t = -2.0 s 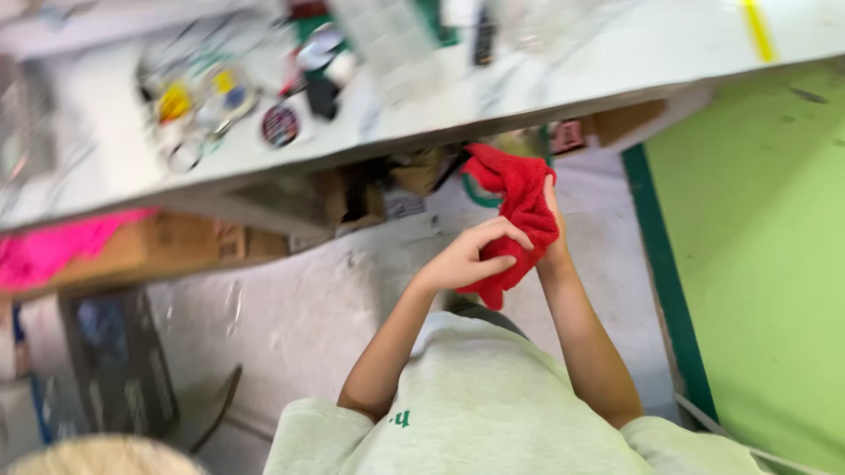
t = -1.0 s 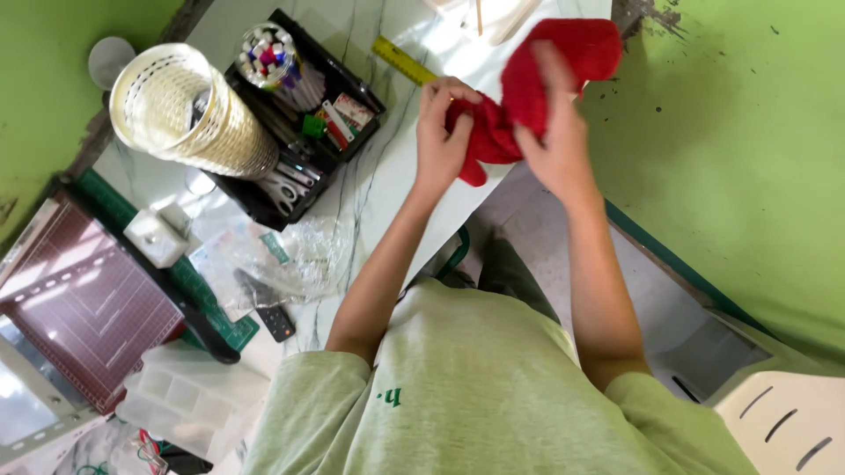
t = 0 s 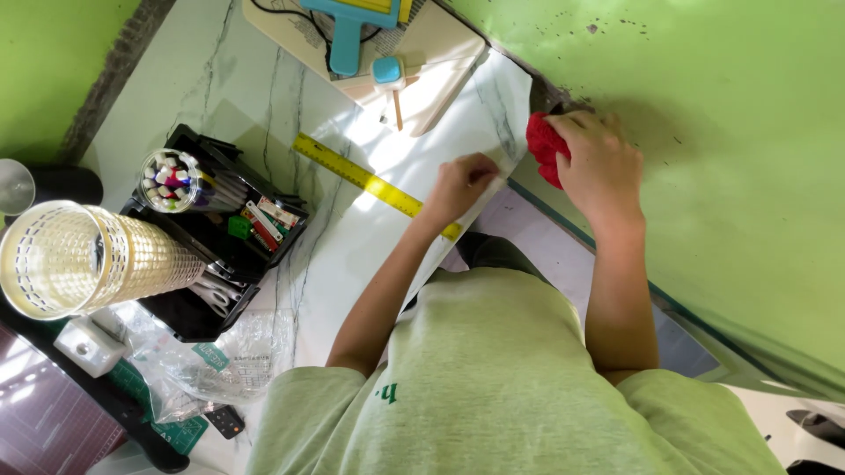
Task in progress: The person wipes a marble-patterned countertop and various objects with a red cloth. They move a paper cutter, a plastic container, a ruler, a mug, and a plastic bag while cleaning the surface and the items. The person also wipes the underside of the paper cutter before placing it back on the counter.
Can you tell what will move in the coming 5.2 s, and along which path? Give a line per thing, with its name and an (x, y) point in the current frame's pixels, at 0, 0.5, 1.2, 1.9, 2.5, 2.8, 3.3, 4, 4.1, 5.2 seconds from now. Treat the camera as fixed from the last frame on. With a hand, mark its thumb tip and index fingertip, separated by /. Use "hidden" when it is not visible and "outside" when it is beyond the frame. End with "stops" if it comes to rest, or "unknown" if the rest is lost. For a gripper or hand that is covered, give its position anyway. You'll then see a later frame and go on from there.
red cloth: (545, 145) (544, 140) (408, 101) (418, 92) (461, 94) (461, 86) (504, 91) stops
cream scoring board with blue craft tool: (376, 46) (376, 46) (376, 46) (376, 46) (317, 63) (305, 114) (262, 247) outside outside outside
left hand: (491, 176)/(494, 169) (501, 164)/(498, 156) (340, 105)/(331, 100) (332, 96)/(337, 102) (333, 119)/(329, 123) (336, 168)/(328, 166) (327, 257)/(315, 240) outside outside outside
right hand: (562, 152)/(549, 122) (567, 118)/(553, 82) (444, 105)/(416, 121) (435, 136)/(421, 118) (434, 124)/(427, 99) (436, 119)/(422, 77) (361, 141)/(357, 112) (204, 471)/(157, 424) (200, 457)/(176, 433) (162, 454)/(124, 444)

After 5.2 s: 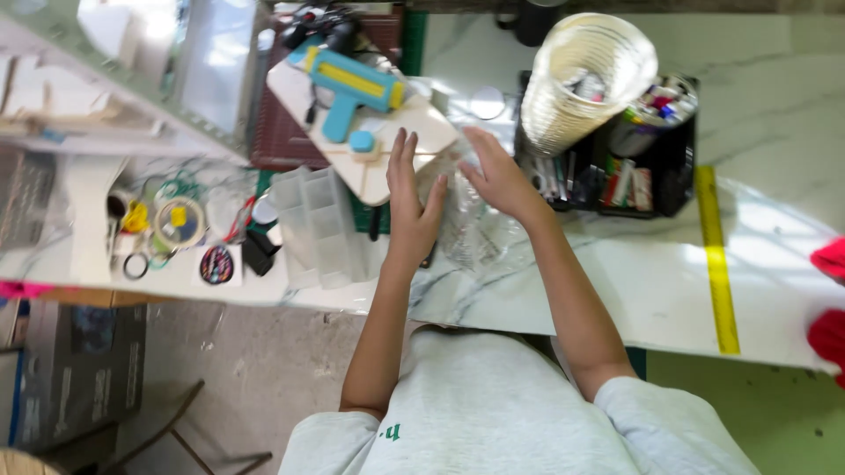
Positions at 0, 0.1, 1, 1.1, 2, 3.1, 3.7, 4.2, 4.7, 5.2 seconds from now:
red cloth: (830, 323) (830, 323) (805, 292) (803, 267) (805, 149) (755, 115) (717, 105) (755, 216) (787, 247) (754, 266)
clear plastic container: hidden hidden hidden hidden outside outside (658, 3) (754, 51) stops
left hand: (444, 177)/(408, 134) (479, 175)/(467, 135) outside outside outside outside (605, 36)/(610, 31) (740, 236)/(735, 219) (759, 274)/(768, 271) (668, 197)/(683, 178)
right hand: (462, 166)/(466, 130) (488, 199)/(488, 161) outside outside (829, 36)/outside (710, 24)/outside (680, 95)/(667, 90) (768, 222)/(764, 216) outside (737, 240)/(744, 216)

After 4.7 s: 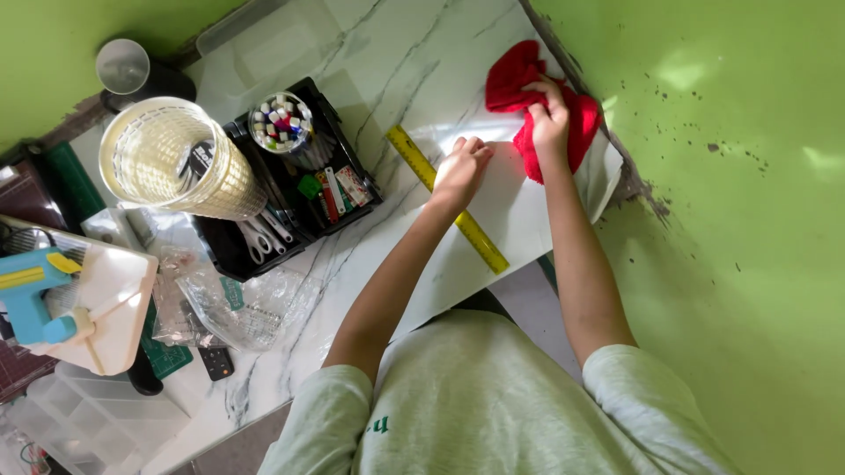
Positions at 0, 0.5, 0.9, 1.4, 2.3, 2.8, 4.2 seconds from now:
red cloth: (535, 106) (500, 150) (523, 167) (536, 258) (546, 244) (545, 212) (536, 230)
left hand: (487, 161)/(492, 153) (334, 174)/(324, 155) (412, 215)/(412, 191) (510, 221)/(522, 204) (556, 172)/(552, 168) (549, 172)/(558, 155) (552, 194)/(581, 176)
right hand: (536, 103)/(531, 84) (439, 154)/(421, 135) (495, 171)/(489, 144) (576, 245)/(591, 234) (567, 201)/(569, 220) (562, 164)/(574, 147) (578, 187)/(575, 197)

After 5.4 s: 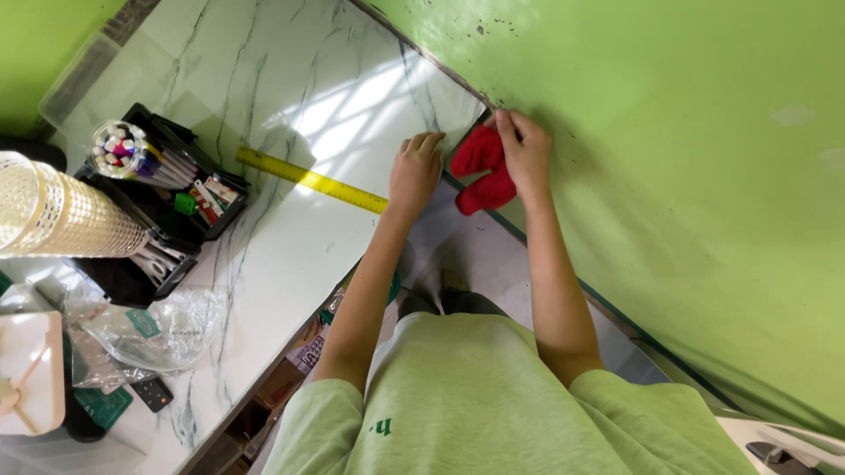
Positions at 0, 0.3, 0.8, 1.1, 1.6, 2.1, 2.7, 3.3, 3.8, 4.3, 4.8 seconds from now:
red cloth: (483, 165) (406, 109) (372, 100) (352, 124) (290, 158) (310, 139) (282, 147) (298, 96) (301, 65) (266, 72) (273, 78)
yellow ruler: (314, 181) (314, 181) (314, 181) (314, 181) (286, 180) (240, 176) (254, 109) (254, 107) (242, 83) (276, 140) (268, 180)
left hand: (437, 154)/(442, 134) (418, 170)/(422, 158) (416, 174)/(416, 164) (349, 168)/(334, 150) (352, 230)/(335, 210) (286, 233)/(279, 220) (253, 213)/(248, 215) (260, 199)/(255, 197) (281, 169)/(283, 165) (303, 208)/(303, 218) (231, 192)/(202, 194)
right hand: (499, 113)/(493, 124) (419, 71)/(415, 61) (396, 130)/(384, 110) (387, 139)/(376, 129) (320, 32)/outside (296, 119)/(279, 90) (298, 81)/(277, 60) (293, 66)/(281, 38) (299, 28)/outside (246, 66)/(220, 41) (256, 73)/(229, 49)

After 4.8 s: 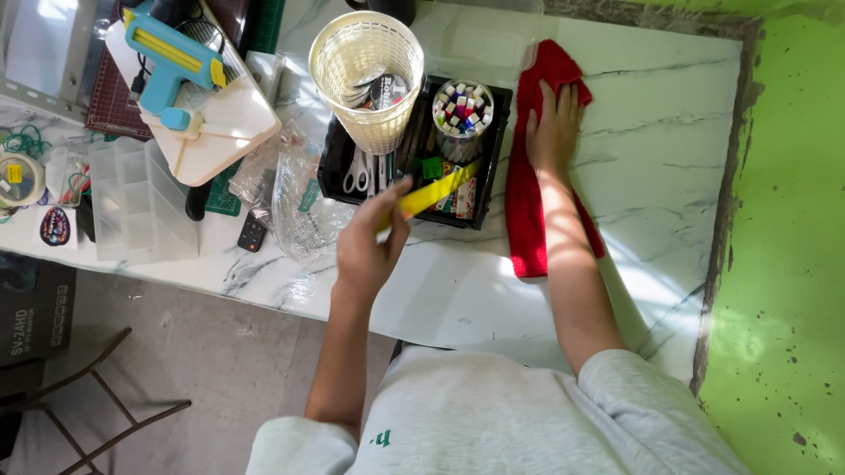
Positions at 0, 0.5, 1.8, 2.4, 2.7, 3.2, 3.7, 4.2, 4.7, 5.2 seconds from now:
red cloth: (533, 165) (527, 188) (496, 187) stops
yellow ruler: (433, 193) (488, 67) (494, 74) (450, 99) (367, 128) (205, 181) (43, 265) (86, 256) (164, 246) (129, 288)
black organizer tray with basket and stationery: (412, 148) (412, 148) (399, 140) (332, 164) (267, 207) (134, 279) (17, 367) (50, 326) (144, 299) (127, 346)
left hand: (403, 208)/(388, 194) (486, 6)/outside (331, 136)/(317, 122) (259, 185)/(250, 172) (193, 249)/(182, 239) (73, 365)/(55, 358) outside (17, 382)/(9, 377) (132, 348)/(126, 346) (111, 403)/(103, 401)
right hand: (532, 111)/(544, 79) (517, 138)/(525, 107) (473, 146)/(496, 120) (448, 162)/(453, 145) (383, 196)/(387, 175) (257, 230)/(245, 201) (129, 307)/(118, 286) (142, 292)/(145, 279) (203, 270)/(202, 256) (172, 309)/(170, 294)

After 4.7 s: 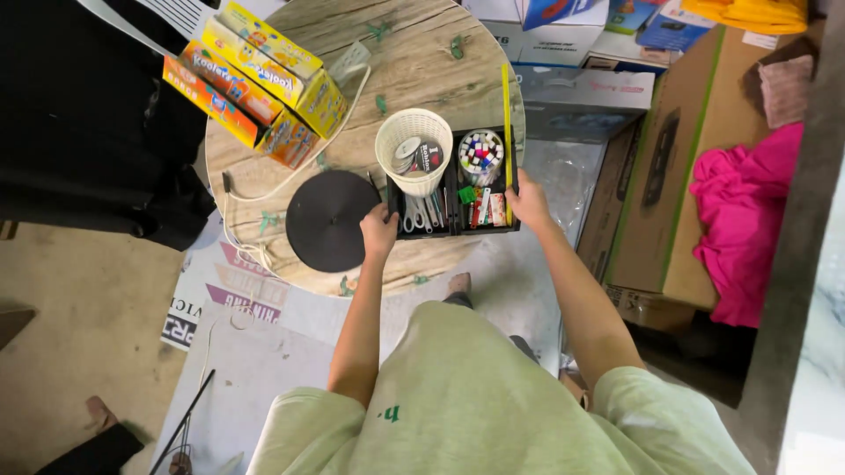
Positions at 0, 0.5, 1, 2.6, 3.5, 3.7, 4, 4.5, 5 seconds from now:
yellow ruler: (507, 142) (440, 159) (249, 250) hidden hidden hidden hidden hidden hidden
black organizer tray with basket and stationery: (452, 185) (404, 215) (255, 317) hidden hidden hidden hidden hidden hidden
left hand: (397, 213)/(389, 204) (360, 255)/(349, 245) (317, 325)/(295, 315) outside outside outside outside outside outside
right hand: (509, 185)/(515, 167) (451, 198)/(455, 180) (372, 274)/(360, 241) outside unknown

